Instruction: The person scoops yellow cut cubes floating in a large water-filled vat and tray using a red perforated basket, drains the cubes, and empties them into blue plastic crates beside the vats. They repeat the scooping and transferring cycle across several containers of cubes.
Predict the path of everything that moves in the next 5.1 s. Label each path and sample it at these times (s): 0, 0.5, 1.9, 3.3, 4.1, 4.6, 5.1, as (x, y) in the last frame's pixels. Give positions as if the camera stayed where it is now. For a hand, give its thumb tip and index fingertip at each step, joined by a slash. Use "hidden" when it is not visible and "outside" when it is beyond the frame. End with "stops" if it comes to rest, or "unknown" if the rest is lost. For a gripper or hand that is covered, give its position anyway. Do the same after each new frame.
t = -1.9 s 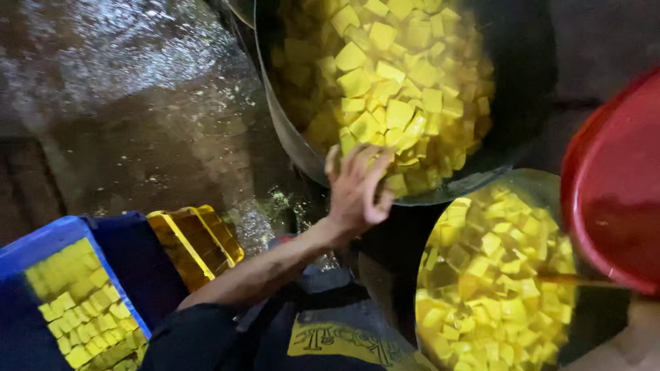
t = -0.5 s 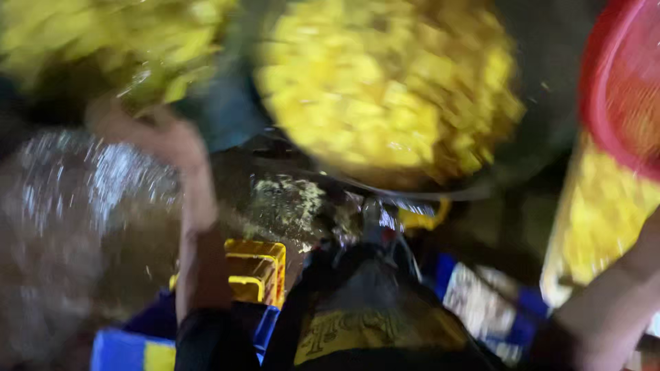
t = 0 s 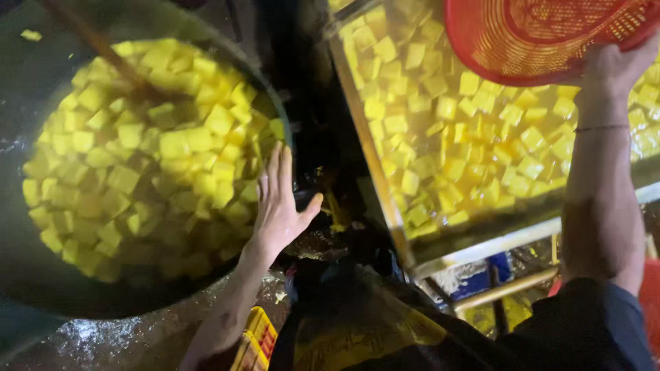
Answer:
red perforated plastic basket: (541, 31) hidden (529, 108) (481, 118) (480, 102) (495, 99) (507, 75)
left hand: (313, 196)/(276, 152) (282, 214)/(252, 170) (317, 199)/(301, 157) (290, 194)/(280, 162) (429, 142)/(412, 130) (458, 117)/(442, 104) (450, 134)/(435, 106)
right hand: (614, 31)/(636, 7) outside (495, 112)/(544, 92) (506, 103)/(516, 82) (515, 111)/(532, 95) (534, 126)/(543, 100) (574, 106)/(593, 60)

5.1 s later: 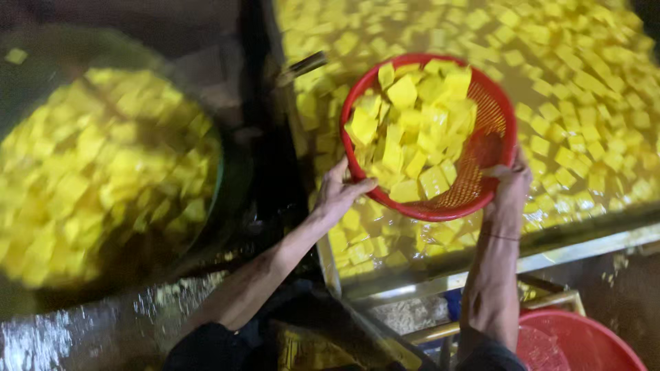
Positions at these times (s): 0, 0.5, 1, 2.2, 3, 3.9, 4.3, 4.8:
red perforated plastic basket: (429, 137) (203, 106) (174, 119) hidden (362, 104) (563, 167) (558, 150) (553, 135)
left hand: (376, 183)/(367, 157) (141, 216)/(125, 187) (167, 204)/(190, 202) (176, 228)/(130, 217) (135, 197)/(105, 180) (259, 190)/(226, 142) (222, 200)/(182, 157) (199, 206)/(154, 160)
right hand: (489, 170)/(504, 133) (308, 83)/(301, 15) (214, 84)/(184, 23) unknown

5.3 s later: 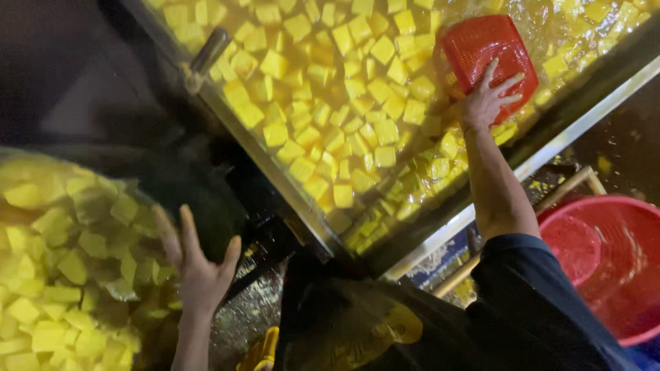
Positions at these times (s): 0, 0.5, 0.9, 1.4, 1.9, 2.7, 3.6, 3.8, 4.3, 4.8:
red perforated plastic basket: (489, 64) (461, 118) (432, 127) (418, 118) (405, 103) (391, 100) (366, 77) (260, 108) (85, 212) (97, 192)
left hand: (239, 240)/(185, 205) (260, 232)/(227, 200) (262, 231)/(232, 201) (236, 237)/(208, 213) (215, 234)/(194, 217) (362, 135)/(353, 140) (338, 168)/(310, 135) (255, 241)/(193, 215) (117, 306)/(141, 285) (199, 222)/(208, 213)
right hand: (466, 93)/(503, 50) (439, 123)/(478, 103) (423, 127)/(432, 126) (435, 95)/(435, 75) (426, 91)/(439, 67) (434, 103)/(443, 81) (446, 89)/(446, 44) (380, 63)/(363, 10) (137, 125)/(51, 64) (16, 190)/outside

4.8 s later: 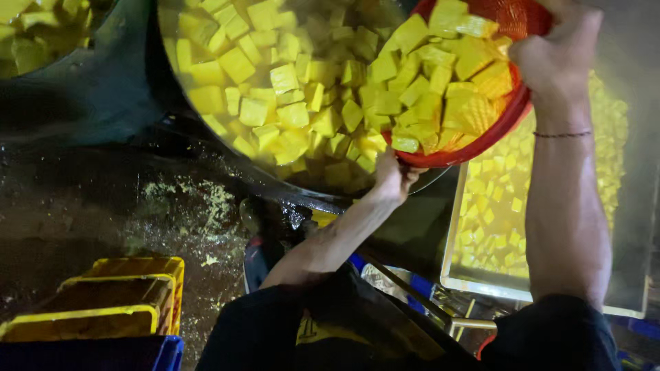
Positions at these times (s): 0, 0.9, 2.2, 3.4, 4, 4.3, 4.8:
red perforated plastic basket: (464, 77) hidden (497, 200) hidden (528, 146) (522, 172) (509, 216)
left hand: (392, 141)/(412, 144) (389, 165)/(372, 142) (339, 98)/(322, 63) (414, 183)/(431, 139) (405, 178)/(417, 138) (413, 178)/(429, 140) (428, 189)/(442, 154)

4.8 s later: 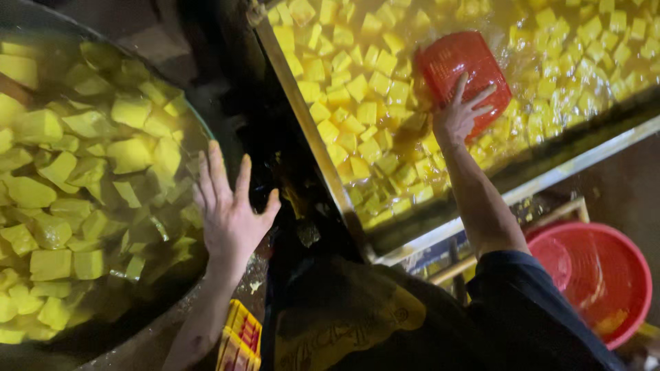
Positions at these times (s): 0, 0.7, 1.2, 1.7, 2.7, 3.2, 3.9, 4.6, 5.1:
red perforated plastic basket: (464, 80) (435, 126) (431, 115) (435, 105) (433, 85) (450, 72) (223, 75) (133, 70) (70, 94)
left hand: (275, 192)/(246, 154) (291, 201)/(266, 161) (269, 196)/(245, 164) (239, 187)/(222, 166) (404, 104)/(387, 99) (409, 112)/(400, 86) (206, 219)/(171, 190) (180, 171)/(196, 163) (207, 149)/(206, 155)
right hand: (433, 102)/(470, 65) (433, 118)/(443, 118) (447, 91)/(459, 77) (456, 90)/(467, 69) (472, 98)/(481, 79) (488, 102)/(499, 65) (343, 22)/outside (127, 2)/outside outside

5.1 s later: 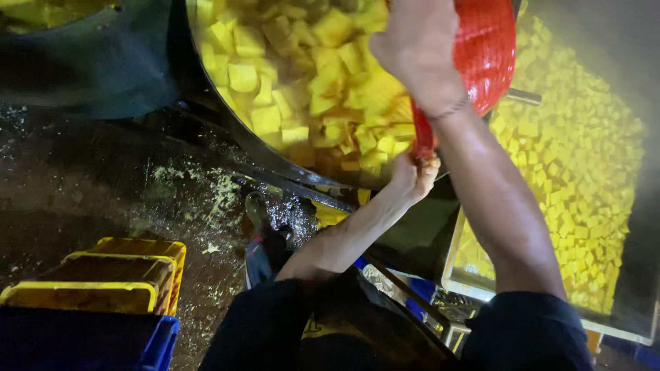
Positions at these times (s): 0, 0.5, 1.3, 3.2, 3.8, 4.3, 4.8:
red perforated plastic basket: (469, 60) (490, 145) (510, 227) (562, 230) (525, 247) (502, 258) (481, 246)
left hand: (422, 136)/(429, 139) (400, 171)/(390, 146) (361, 95)/(343, 59) (378, 153)/(398, 131) (419, 173)/(438, 149) (425, 191)/(441, 167) (421, 190)/(435, 169)

